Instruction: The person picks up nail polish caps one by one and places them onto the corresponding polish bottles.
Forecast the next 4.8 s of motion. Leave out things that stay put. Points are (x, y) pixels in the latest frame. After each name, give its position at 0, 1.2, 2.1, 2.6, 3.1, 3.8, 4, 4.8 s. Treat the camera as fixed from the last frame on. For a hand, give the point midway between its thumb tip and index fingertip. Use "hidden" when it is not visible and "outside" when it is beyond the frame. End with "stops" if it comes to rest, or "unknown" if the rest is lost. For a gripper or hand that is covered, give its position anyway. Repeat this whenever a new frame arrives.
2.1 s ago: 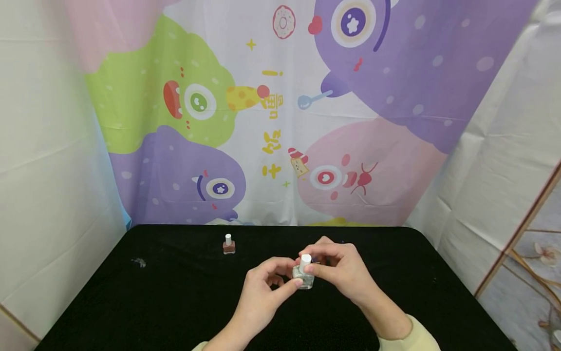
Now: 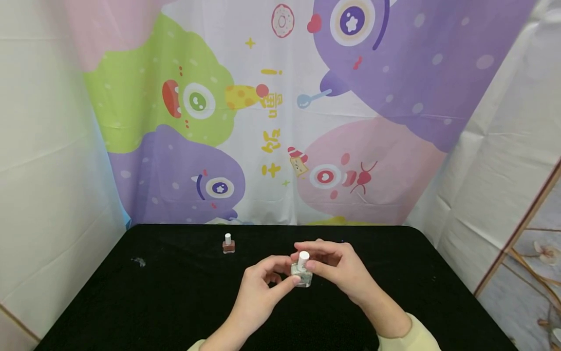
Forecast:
clear glass nail polish bottle: (302, 276) (304, 278) (292, 262) (265, 242) (234, 234) (211, 237) (208, 240) (205, 252)
short white nail polish cap: (303, 259) (305, 260) (293, 247) (265, 231) (230, 223) (206, 227) (203, 231) (203, 243)
left hand: (296, 265) (297, 267) (286, 253) (260, 238) (231, 231) (208, 233) (205, 236) (202, 247)
right hand: (298, 251) (299, 254) (311, 234) (334, 218) (348, 213) (348, 225) (349, 229) (342, 242)

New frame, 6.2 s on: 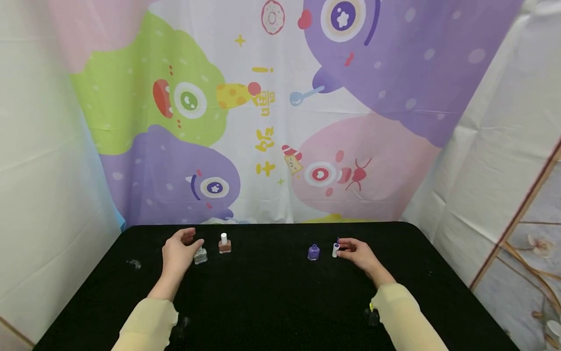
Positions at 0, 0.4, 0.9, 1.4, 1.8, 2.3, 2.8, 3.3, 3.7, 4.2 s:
purple nail polish bottle: (314, 253) (314, 253) (314, 253) (314, 253) (314, 253) (313, 252) (314, 253) (310, 253) (306, 250) (300, 250)
left hand: (200, 231) (227, 221) (266, 221) (288, 233) (302, 238) (307, 245) (310, 247) (306, 247) (302, 245) (296, 244)

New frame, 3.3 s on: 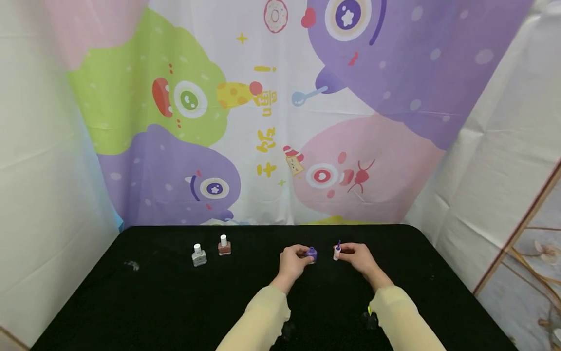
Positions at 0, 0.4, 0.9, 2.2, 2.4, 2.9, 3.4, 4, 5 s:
purple nail polish bottle: (311, 255) (307, 253) (301, 253) (290, 247) (288, 247) (285, 243) (281, 246) (282, 254) (286, 275)
long white cap with purple brush: (337, 253) (337, 253) (339, 250) (339, 226) (339, 225) (338, 219) (341, 215) (337, 226) (330, 254)
left hand: (307, 250) (303, 248) (297, 247) (285, 241) (284, 241) (280, 238) (277, 240) (279, 249) (283, 268)
right hand: (331, 247) (331, 247) (332, 244) (331, 220) (331, 218) (332, 214) (333, 209) (331, 220) (320, 247)

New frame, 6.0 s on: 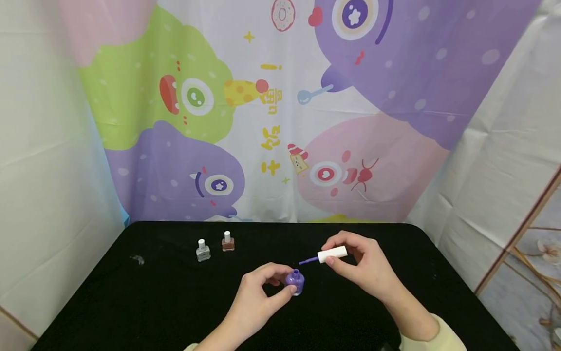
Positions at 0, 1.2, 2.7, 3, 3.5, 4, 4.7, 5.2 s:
long white cap with purple brush: (332, 253) (327, 259) (312, 262) (311, 261) stops
right hand: (321, 250) (314, 258) (304, 261) (303, 260) (300, 260) (300, 261) (300, 262) (297, 254)

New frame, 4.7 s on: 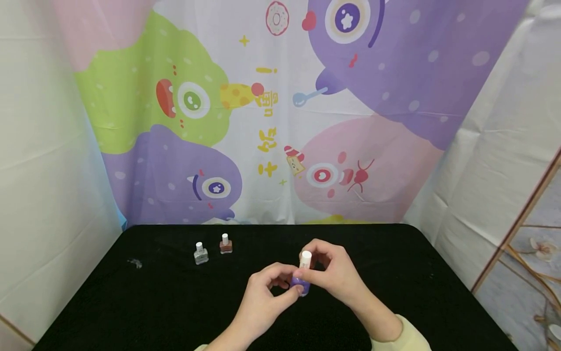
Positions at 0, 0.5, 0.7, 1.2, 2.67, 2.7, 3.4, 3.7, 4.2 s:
right hand: (296, 262) (293, 254) (296, 247) (296, 247) (297, 254) (297, 254) (297, 254) (296, 255) (296, 245)

